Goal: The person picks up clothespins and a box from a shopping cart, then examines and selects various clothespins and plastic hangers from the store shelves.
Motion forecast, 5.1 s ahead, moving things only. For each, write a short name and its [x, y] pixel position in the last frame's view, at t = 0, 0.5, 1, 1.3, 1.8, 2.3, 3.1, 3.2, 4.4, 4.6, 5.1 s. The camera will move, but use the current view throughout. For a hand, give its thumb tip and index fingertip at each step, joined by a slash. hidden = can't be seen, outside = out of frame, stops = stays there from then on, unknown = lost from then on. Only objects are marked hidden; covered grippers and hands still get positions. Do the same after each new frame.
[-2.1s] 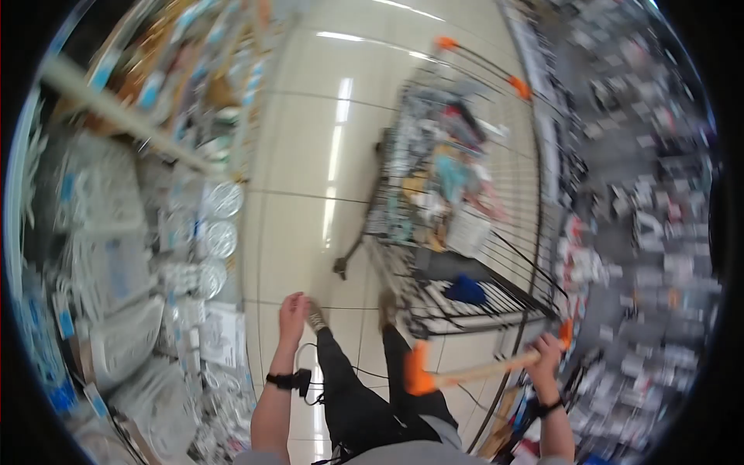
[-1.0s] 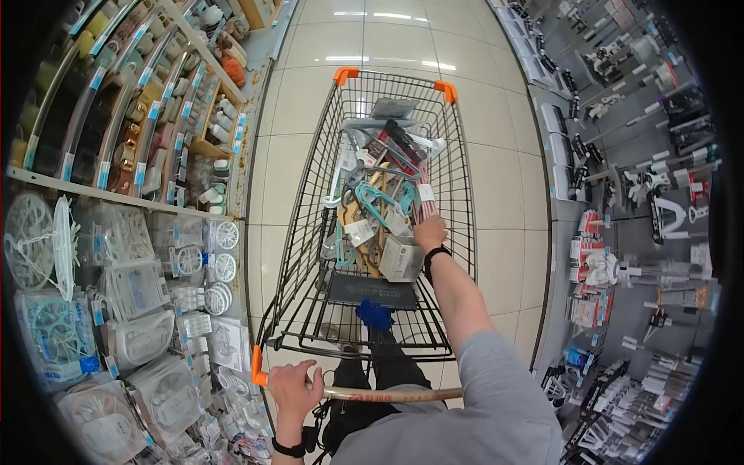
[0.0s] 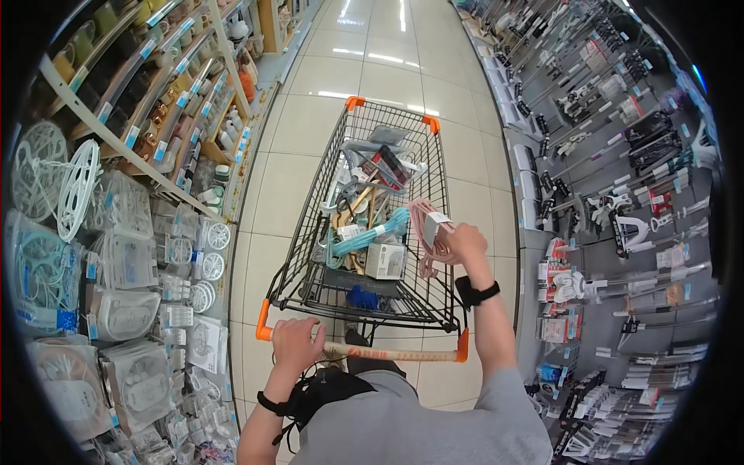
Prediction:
shopping cart with orange handle: [372, 227] [359, 246] [353, 276] [347, 290] [318, 332] [307, 379] [293, 442] [295, 449] outside outside outside
bundle of pink hangers: [430, 230] [439, 260] [338, 341] [299, 383] outside outside hidden hidden hidden hidden hidden
left hand: [323, 329]/[318, 326] [325, 351]/[313, 353] [328, 420]/[319, 369] [307, 416]/[288, 391] outside unknown
right hand: [451, 235]/[460, 237] [492, 323]/[480, 319] [383, 407]/[383, 385] [355, 437]/[350, 414] outside/[356, 450] unknown

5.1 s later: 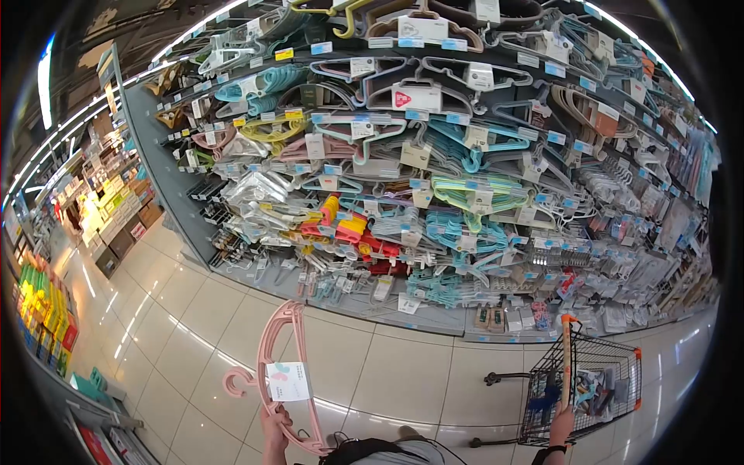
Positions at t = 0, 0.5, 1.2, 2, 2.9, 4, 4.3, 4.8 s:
shopping cart with orange handle: [584, 387] [553, 386] [518, 382] [477, 380] stops
bundle of pink hangers: [285, 379] [182, 348] [167, 279] [158, 227] [189, 172] [208, 140] [209, 141] [196, 134]
left hand: [286, 418]/[279, 406] [212, 393]/[209, 381] [189, 332]/[187, 325] [175, 262]/[173, 259] [163, 186]/[163, 183] [196, 144]/[200, 144] [196, 147]/[200, 146] [193, 147]/[194, 148]
right hand: [561, 405]/[569, 410] [507, 411]/[520, 415] [446, 394]/[455, 403] [267, 312]/[277, 305] [196, 167]/[206, 158] [220, 133]/[228, 129] [222, 138]/[231, 135] [222, 160]/[232, 157]

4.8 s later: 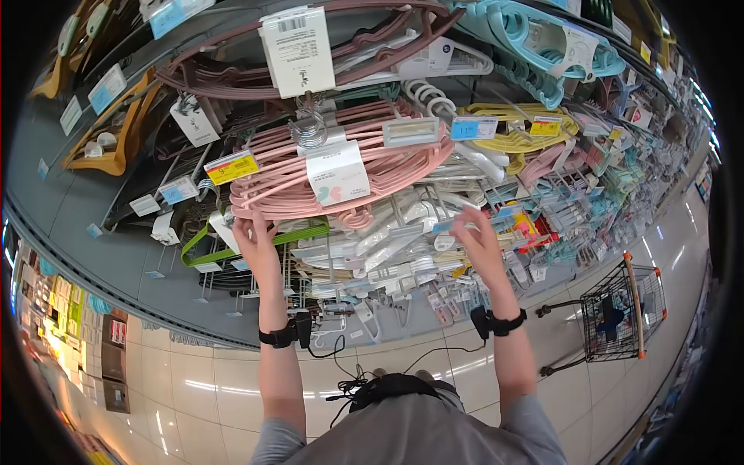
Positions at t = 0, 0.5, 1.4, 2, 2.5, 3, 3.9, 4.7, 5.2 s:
shopping cart with orange handle: [620, 309] [620, 309] [620, 309] [660, 305] [652, 317] [645, 314] [647, 314] [657, 308] [658, 305]
bundle of pink hangers: [337, 172] [348, 172] [518, 192] hidden hidden hidden hidden hidden hidden
left hand: [260, 211]/[250, 207] [250, 205]/[241, 203] [551, 323]/[549, 315] [650, 331]/[651, 327] [641, 330]/[638, 326] [634, 316]/[630, 313] [641, 315]/[633, 312] [649, 314]/[645, 312] [651, 317]/[651, 314]
right hand: [460, 227]/[467, 208] [492, 316]/[494, 307] [596, 377]/[594, 374] [659, 354]/[658, 353] [649, 335]/[648, 335] [646, 337]/[641, 341] [600, 395]/[595, 397] [632, 386]/[627, 387] [665, 338]/[662, 338]

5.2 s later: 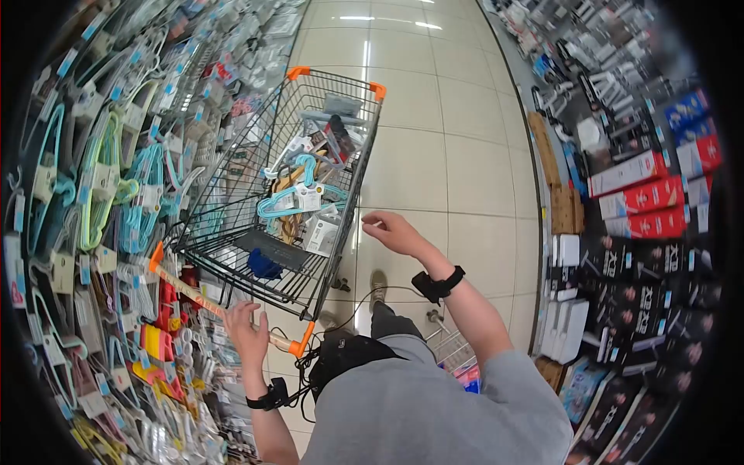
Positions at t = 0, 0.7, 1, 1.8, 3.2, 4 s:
shopping cart with orange handle: [291, 198] [284, 198] [288, 198] [280, 209] [272, 195] [272, 195]
bundle of turquoise hangers: [302, 199] [302, 199] [299, 197] [298, 206] [252, 327] [283, 381]
bundle of gray-blue hangers: [325, 142] [325, 142] [325, 142] [325, 142] hidden [326, 157]
left hand: [264, 315]/[258, 309] [262, 320]/[238, 307] [280, 320]/[248, 327] [277, 330]/[257, 338] [256, 325]/[246, 335] [278, 354]/[289, 355]
right hand: [366, 228]/[365, 223] [300, 160]/[303, 158] [305, 173]/[304, 166] [306, 209]/[300, 200] [226, 151]/[224, 160] [334, 175]/[333, 167]

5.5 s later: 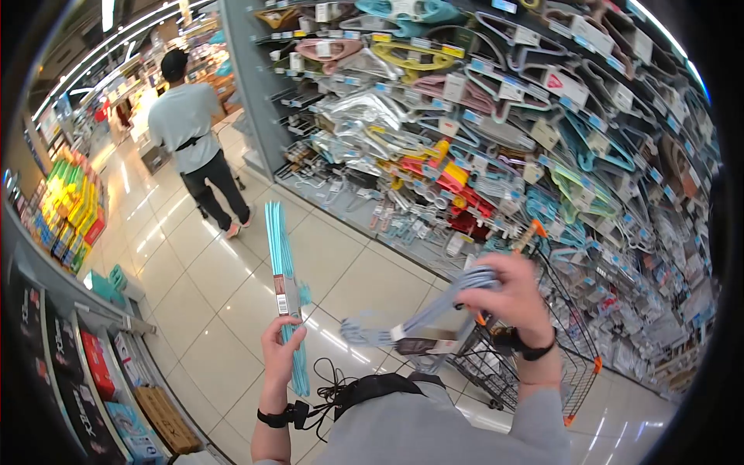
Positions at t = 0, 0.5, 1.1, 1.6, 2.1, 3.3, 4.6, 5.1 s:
bundle of turquoise hangers: [285, 296] [244, 326] [231, 221] [207, 183] [178, 176] [203, 121] [192, 161] hidden
bundle of gray-blue hangers: [421, 325] [275, 283] [240, 224] [212, 186] [194, 177] [216, 127] [227, 142] hidden
left hand: [302, 327]/[299, 324] [243, 320]/[253, 325] [242, 237]/[239, 231] [213, 191]/[214, 190] [184, 181]/[184, 183] [201, 118]/[201, 121] [192, 159]/[192, 163] unknown
right hand: [461, 297]/[470, 283] [275, 286]/[279, 273] [236, 225]/[238, 220] [198, 173]/[204, 171] [181, 125]/[184, 122] [233, 123]/[236, 124] [229, 135]/[233, 134] unknown

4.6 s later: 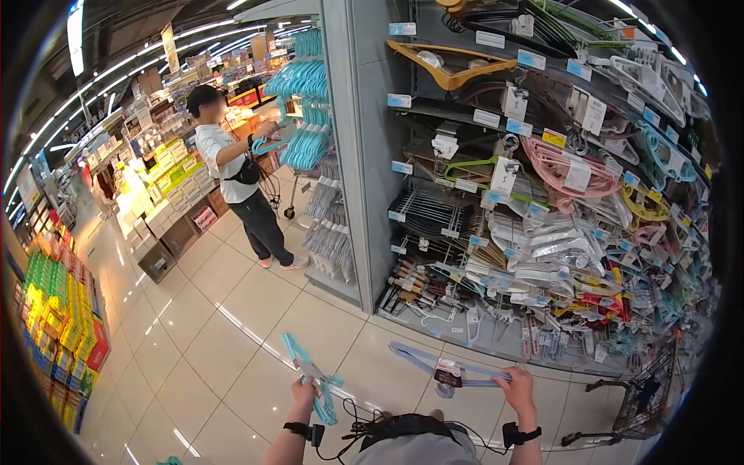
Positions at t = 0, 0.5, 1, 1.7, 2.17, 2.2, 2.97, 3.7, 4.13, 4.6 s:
bundle of turquoise hangers: [310, 375] hidden hidden [426, 425] [482, 404] [487, 402] [554, 389] [561, 429] [545, 459] outside
bundle of gray-blue hangers: [449, 372] hidden hidden [603, 415] [641, 391] [644, 388] [667, 375] [649, 384] [648, 393] [640, 416]

